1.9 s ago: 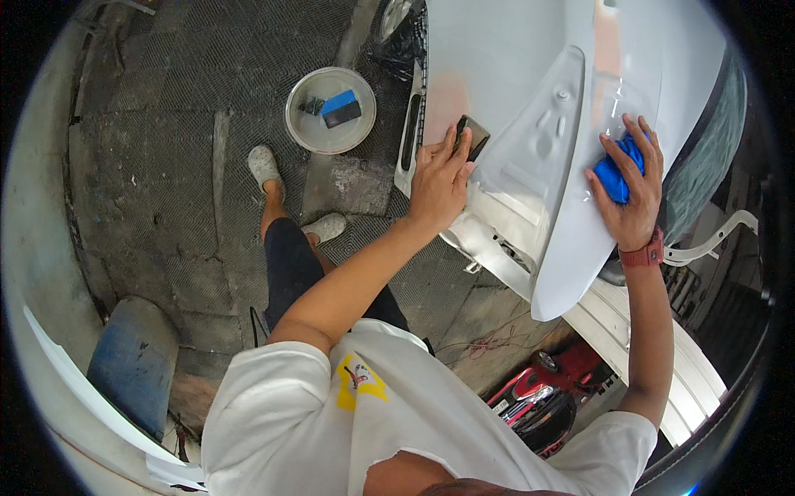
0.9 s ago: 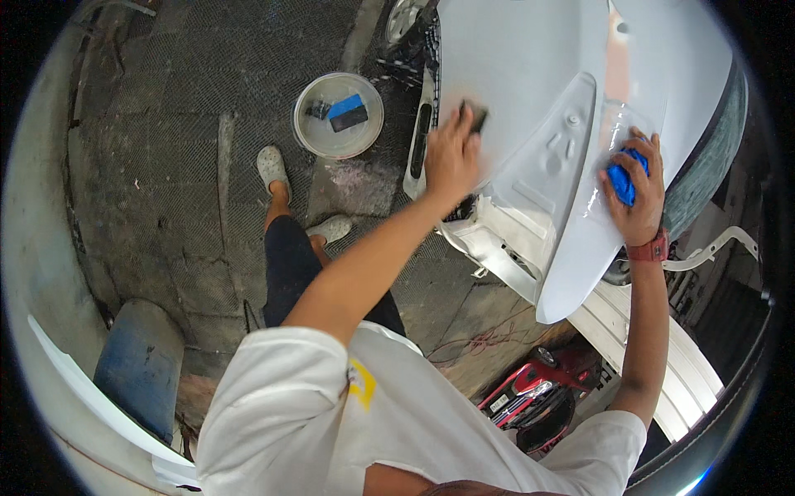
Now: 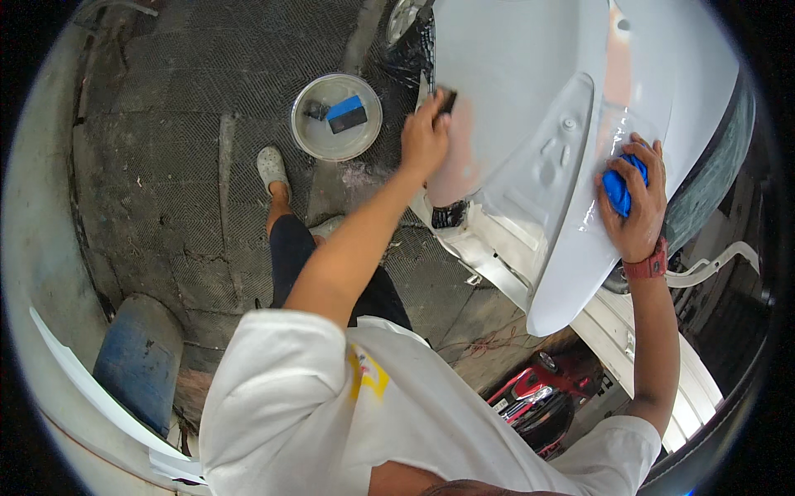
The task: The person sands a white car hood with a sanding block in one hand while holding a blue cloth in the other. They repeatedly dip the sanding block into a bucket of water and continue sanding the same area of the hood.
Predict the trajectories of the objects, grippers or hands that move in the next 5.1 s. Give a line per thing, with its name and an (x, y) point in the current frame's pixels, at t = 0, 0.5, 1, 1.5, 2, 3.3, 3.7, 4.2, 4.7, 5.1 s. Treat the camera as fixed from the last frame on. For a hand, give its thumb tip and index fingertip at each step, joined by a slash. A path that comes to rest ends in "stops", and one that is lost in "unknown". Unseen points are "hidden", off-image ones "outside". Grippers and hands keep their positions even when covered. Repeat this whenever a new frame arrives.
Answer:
black sanding block with sandpaper: (443, 104) (435, 102) (452, 106) (476, 135) (453, 164) (428, 205) (442, 187) (457, 186) (474, 136) (446, 178)
left hand: (447, 127)/(442, 97) (440, 122)/(432, 95) (457, 134)/(455, 101) (473, 147)/(470, 113) (460, 168)/(453, 138) (433, 203)/(427, 176) (442, 197)/(439, 167) (458, 200)/(459, 169) (471, 157)/(474, 124) (445, 187)/(444, 158)
right hand: (609, 181)/(616, 162) (609, 180)/(616, 159) (610, 183)/(616, 163) (610, 184)/(616, 163) (610, 185)/(617, 165) (611, 171)/(622, 151) (611, 168)/(623, 146) (612, 167)/(622, 144) (612, 167)/(620, 145) (612, 180)/(626, 163)

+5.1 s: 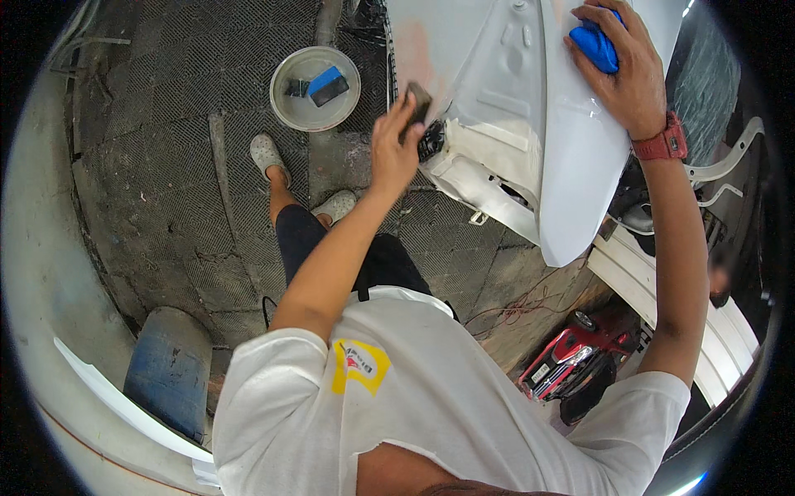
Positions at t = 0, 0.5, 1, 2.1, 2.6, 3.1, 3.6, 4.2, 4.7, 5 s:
black sanding block with sandpaper: (416, 108) (395, 108) (387, 58) (443, 76) (432, 69) (409, 77) (392, 65) (392, 18) (423, 38) (387, 25)
blue cloth: (596, 43) (591, 37) (597, 35) (624, 53) (621, 51) (619, 50) (618, 41) (616, 37) (617, 45) (614, 36)
left hand: (418, 117)/(409, 87) (403, 117)/(390, 91) (398, 74)/(384, 54) (447, 85)/(429, 56) (430, 83)/(419, 51) (410, 82)/(397, 54) (398, 74)/(385, 51) (408, 38)/(394, 11) (424, 55)/(413, 24) (398, 42)/(386, 18)
right hand: (578, 39)/(585, 13) (575, 35)/(580, 11) (581, 33)/(571, 11) (598, 37)/(606, 24) (597, 30)/(603, 20) (595, 27)/(601, 16) (594, 24)/(599, 12) (595, 25)/(597, 12) (596, 27)/(600, 15) (592, 20)/(597, 7)

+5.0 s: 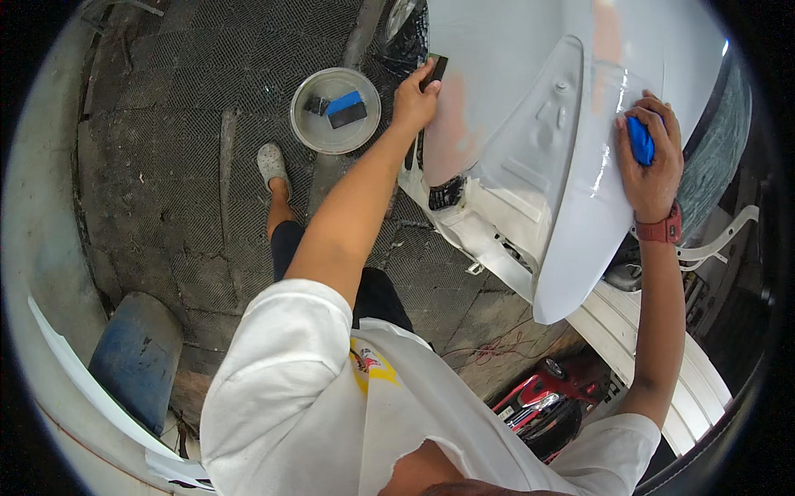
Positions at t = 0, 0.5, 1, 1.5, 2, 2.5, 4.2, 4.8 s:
black sanding block with sandpaper: (434, 72) (425, 111) (423, 129) (443, 168) (453, 132) (397, 181) (383, 19) (323, 101)
blue cloth: (641, 139) (642, 135) (641, 128) (641, 133) (634, 131) (607, 106) outside (341, 83)
left hand: (441, 91)/(435, 64) (430, 128)/(422, 104) (429, 147)/(421, 120) (444, 187)/(441, 156) (454, 147)/(454, 114) (407, 192)/(402, 163) (358, 21)/(368, 16) (339, 95)/(332, 91)
right hand: (626, 120)/(634, 109) (627, 117)/(637, 107) (627, 114)/(636, 104) (627, 116)/(635, 105) (627, 121)/(636, 118) (604, 107)/(611, 92) (365, 2)/(361, 26) (327, 87)/(317, 98)

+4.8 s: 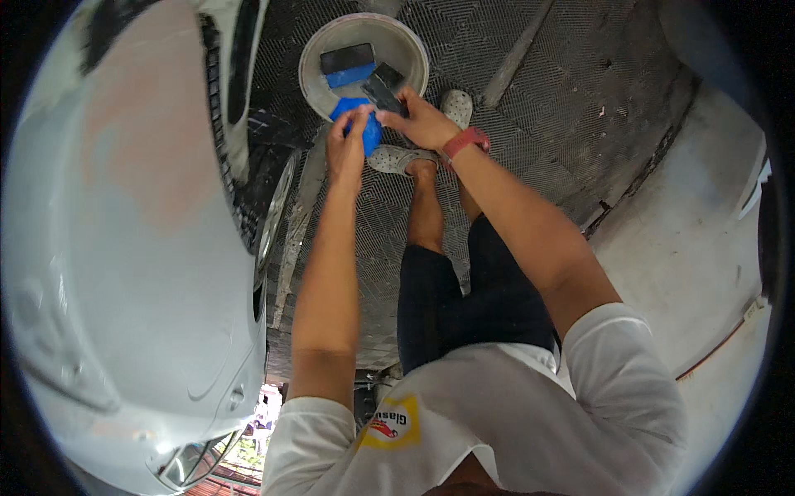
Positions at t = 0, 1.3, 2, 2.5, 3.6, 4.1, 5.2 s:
black sanding block with sandpaper: (384, 95) (373, 67) (177, 70) (119, 173) (142, 99) (194, 6) (189, 13)
blue cloth: (356, 123) (351, 98) hidden hidden hidden hidden hidden
left hand: (361, 107)/(370, 110) (370, 103)/(344, 79) unknown
right hand: (376, 117)/(390, 99) (356, 77)/(375, 69) (148, 95)/(197, 32) (118, 202)/(130, 137) (126, 112)/(158, 67) (164, 32)/outside (165, 36)/(203, 0)

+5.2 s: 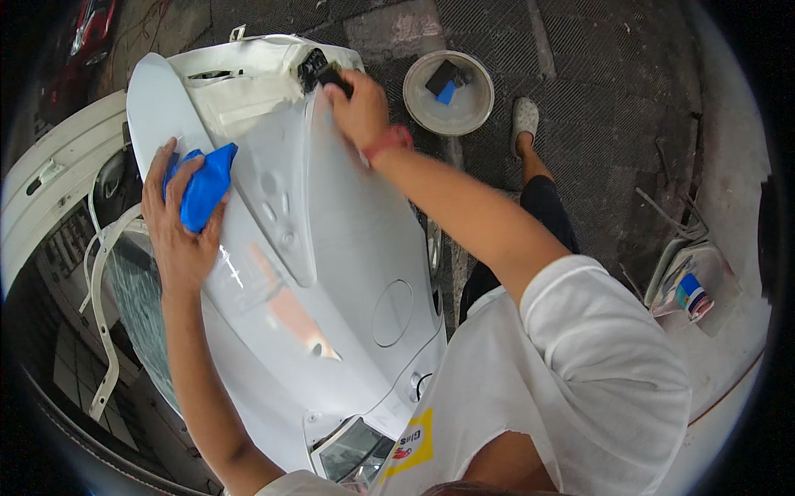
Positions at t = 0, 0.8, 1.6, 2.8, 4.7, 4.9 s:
black sanding block with sandpaper: (334, 81) (355, 113) (327, 112) (369, 163) (374, 171) (378, 138)
right hand: (328, 92)/(337, 74) (350, 128)/(355, 101) (328, 127)/(330, 94) (366, 177)/(370, 148) (365, 183)/(377, 169) (370, 149)/(382, 141)

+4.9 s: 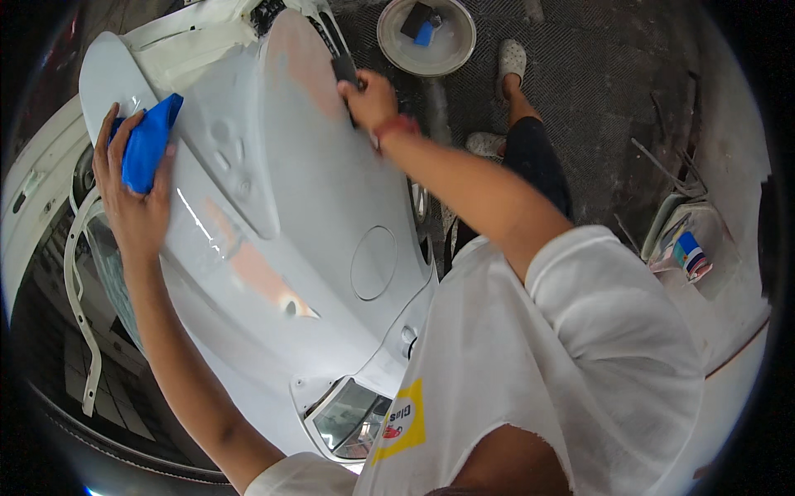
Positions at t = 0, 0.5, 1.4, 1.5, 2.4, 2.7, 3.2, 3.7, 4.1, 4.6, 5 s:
black sanding block with sandpaper: (347, 74) (341, 61) (335, 105) (334, 113) (323, 99) (314, 86) (302, 75) (295, 20) (288, 25) (288, 40) (288, 32)
right hand: (337, 86)/(351, 77) (334, 82)/(346, 65) (333, 115)/(345, 94) (329, 135)/(338, 105) (323, 108)/(326, 77) (315, 101)/(321, 68) (303, 93)/(304, 59) (288, 38)/(299, 19) (282, 38)/(292, 20) (282, 52)/(291, 32) (280, 42)/(293, 22)

